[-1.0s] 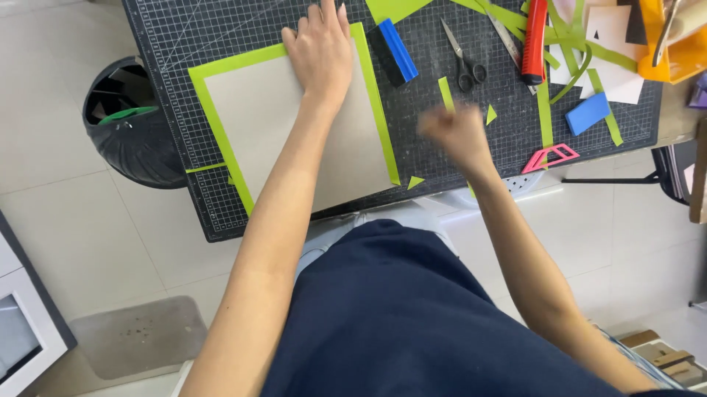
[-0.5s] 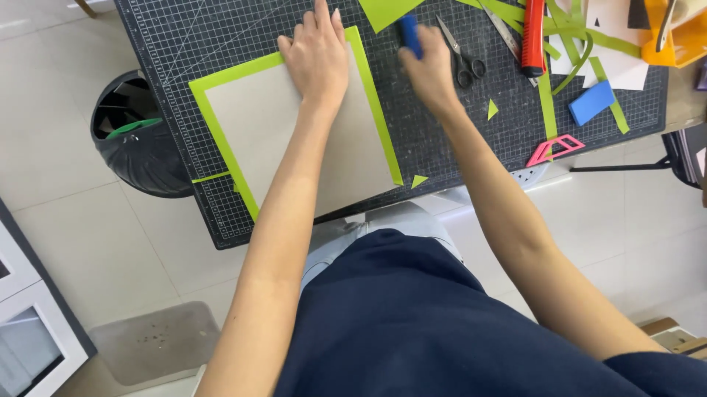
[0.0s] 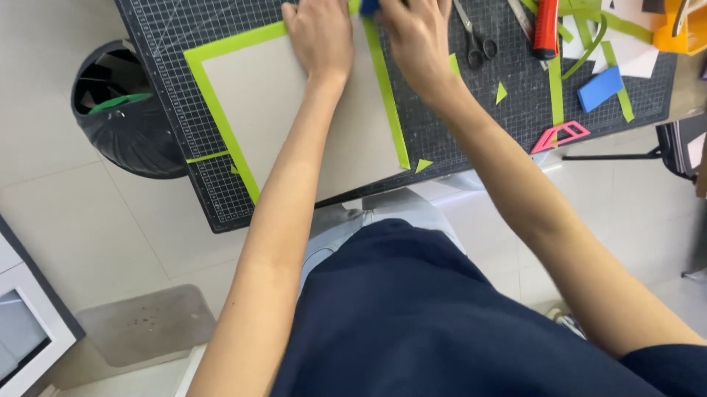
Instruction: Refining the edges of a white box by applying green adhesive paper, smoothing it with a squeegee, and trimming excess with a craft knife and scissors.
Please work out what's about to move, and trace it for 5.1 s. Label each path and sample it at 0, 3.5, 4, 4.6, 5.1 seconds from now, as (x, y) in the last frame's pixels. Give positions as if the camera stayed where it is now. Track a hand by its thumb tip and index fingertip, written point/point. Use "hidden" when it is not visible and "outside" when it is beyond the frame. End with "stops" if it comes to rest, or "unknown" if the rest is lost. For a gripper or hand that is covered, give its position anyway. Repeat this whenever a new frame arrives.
blue squeegee with black felt edge: (369, 7) (410, 145) (389, 123) outside outside
right hand: (391, 12)/outside (413, 148)/(419, 123) (399, 121)/(390, 111) (371, 4)/outside outside

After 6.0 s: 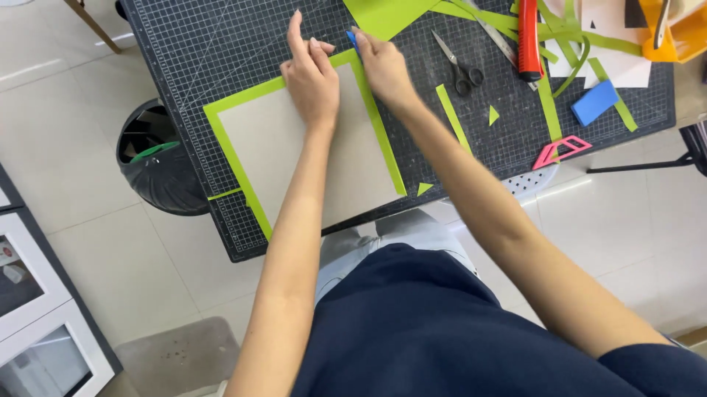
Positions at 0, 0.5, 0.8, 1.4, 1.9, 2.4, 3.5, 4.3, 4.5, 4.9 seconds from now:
white box with green edges: (305, 149) (305, 149) (305, 149) (305, 149) (305, 149) (310, 149) (339, 117) (330, 113) (319, 113) (325, 120)
blue squeegee with black felt edge: (353, 41) (357, 38) (376, 137) (362, 83) (389, 182) (468, 103) stops
wooden-handled glue brush: (662, 23) (662, 23) (662, 23) (662, 23) (662, 23) (662, 23) (662, 23) outside outside outside
left hand: (311, 44)/(299, 14) (311, 43)/(297, 15) (310, 41)/(295, 15) (313, 45)/(322, 47) (311, 37)/(303, 16) (219, 143)/(205, 134) (319, 190)/(319, 194) (389, 214)/(375, 189) (356, 215)/(359, 200) (324, 224)/(329, 181)
right hand: (357, 35)/(353, 28) (354, 43)/(355, 13) (397, 131)/(368, 126) (375, 88)/(356, 65) (391, 185)/(381, 167) (441, 102)/(446, 105) (625, 29)/(621, 64) outside outside outside

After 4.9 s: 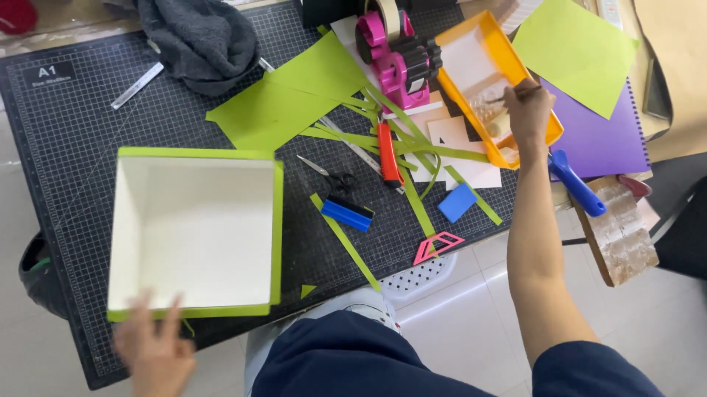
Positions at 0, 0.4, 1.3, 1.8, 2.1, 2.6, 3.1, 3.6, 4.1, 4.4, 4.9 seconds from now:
white box with green edges: (197, 234) (196, 218) (199, 230) (194, 227) (192, 227) (189, 228) (195, 232) (196, 233) (196, 233) (196, 232) (192, 226)
wooden-handled glue brush: (516, 95) (490, 114) (258, 336) (292, 272) (306, 238) (322, 214) (260, 339) (245, 363) (262, 335) (253, 319) (329, 221)
left hand: (185, 342)/(183, 298) (247, 311)/(216, 288) (226, 327)/(197, 297) (228, 323)/(200, 297) (228, 323)/(200, 298) (227, 321)/(197, 295) (229, 322)/(189, 299) (227, 327)/(189, 301) (227, 323)/(189, 300) (229, 320)/(190, 299) (229, 320)/(195, 294)
right hand: (509, 87)/(508, 97) (505, 112)/(484, 107) (233, 325)/(232, 323) (267, 258)/(266, 263) (287, 226)/(283, 232) (301, 203)/(300, 210) (229, 339)/(239, 342) (219, 355)/(226, 355) (239, 327)/(244, 336) (236, 320)/(239, 325) (305, 212)/(304, 222)

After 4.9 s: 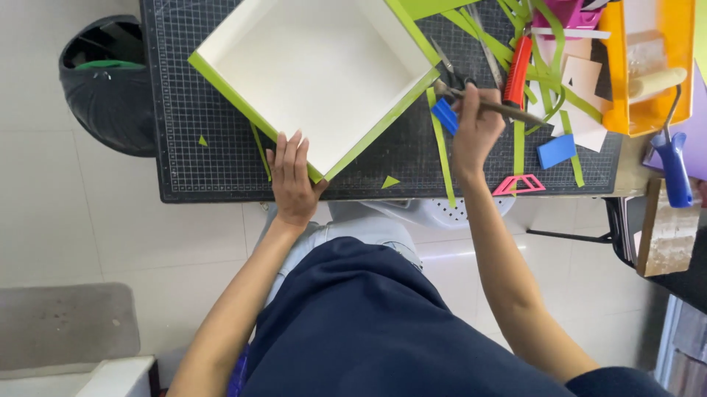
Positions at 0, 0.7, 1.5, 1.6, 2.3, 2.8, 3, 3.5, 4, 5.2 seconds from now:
white box with green edges: (315, 68) (312, 60) (314, 61) (315, 60) (314, 67) (314, 71) (315, 72) (317, 49) (334, 47) (340, 51)
blue squeegee with black felt edge: (447, 116) (447, 116) (447, 116) (447, 116) (447, 116) (447, 116) (447, 116) (447, 116) (447, 116) (376, 117)
wooden-handled glue brush: (494, 106) (484, 92) (481, 100) (488, 96) (484, 84) (399, 159) (368, 183) (670, 116) (636, 129) (636, 129)
left hand: (335, 176)/(307, 140) (337, 172)/(306, 142) (336, 170)/(307, 141) (337, 170)/(308, 140) (334, 178)/(306, 140) (333, 180)/(303, 141) (334, 180)/(305, 141) (329, 169)/(300, 125) (397, 140)/(427, 80) (447, 29)/(450, 50)
right hand: (471, 88)/(461, 99) (455, 76)/(450, 85) (462, 77)/(456, 81) (466, 79)/(460, 88) (464, 66)/(454, 80) (367, 155)/(363, 169) (348, 167)/(353, 179) (668, 105)/(663, 102) (501, 114)/(508, 100) (396, 127)/(393, 106)

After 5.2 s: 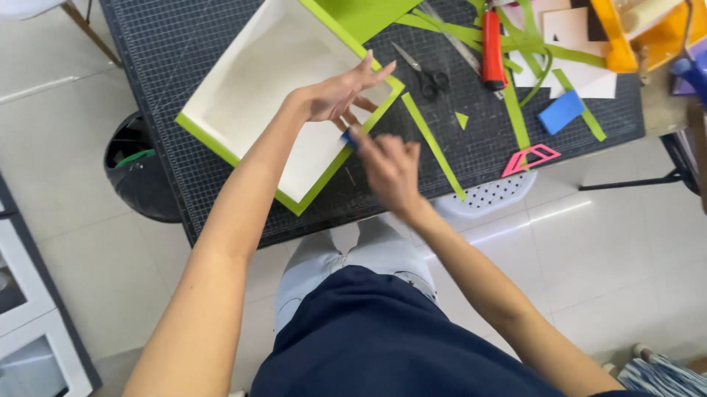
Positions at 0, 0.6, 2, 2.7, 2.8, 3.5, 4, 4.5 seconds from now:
white box with green edges: (289, 101) (274, 93) (270, 104) (268, 100) (267, 99) (266, 98) (273, 107) (279, 114)
blue squeegee with black felt edge: (351, 139) (445, 96) stops
left hand: (372, 54)/(396, 61) (361, 152)/(385, 85) (312, 167)/(318, 166) (288, 195)/(289, 192) (275, 197)/(276, 199) (271, 201)/(272, 202) (275, 212)/(273, 197) (302, 179)/(314, 185)
right hand: (368, 145)/(356, 129) (393, 150)/(376, 140) (334, 157)/(339, 161) (296, 182)/(300, 185) (297, 181)/(302, 185) (359, 127)/(362, 134) (369, 138)/(362, 140) (326, 171)/(327, 174)

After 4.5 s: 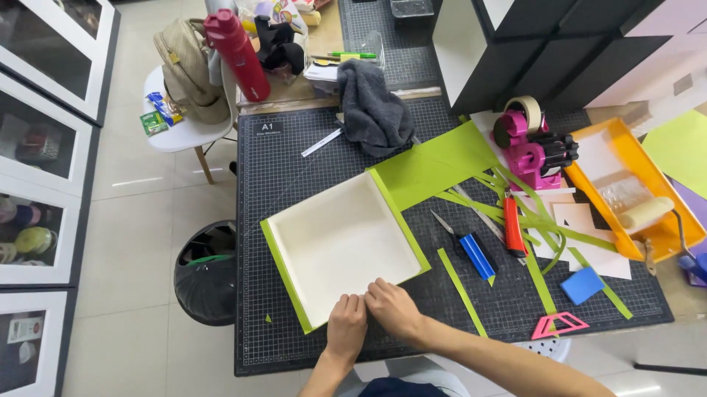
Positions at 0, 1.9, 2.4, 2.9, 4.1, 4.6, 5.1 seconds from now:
white box with green edges: (345, 249) hidden (347, 246) (335, 236) (334, 241) (332, 241) (343, 238)
cream bone folder: hidden hidden (340, 30) (409, 195) (336, 284) (407, 223) (459, 273)
small stack of white papers: (323, 72) (349, 41) (325, 51) hidden hidden hidden hidden
right hand: (373, 302)/(375, 305) (319, 82)/(316, 72) (335, 34)/(340, 34) (439, 255)/(416, 224) (345, 326)/(341, 294) (417, 258)/(411, 234) (446, 285)/(465, 259)

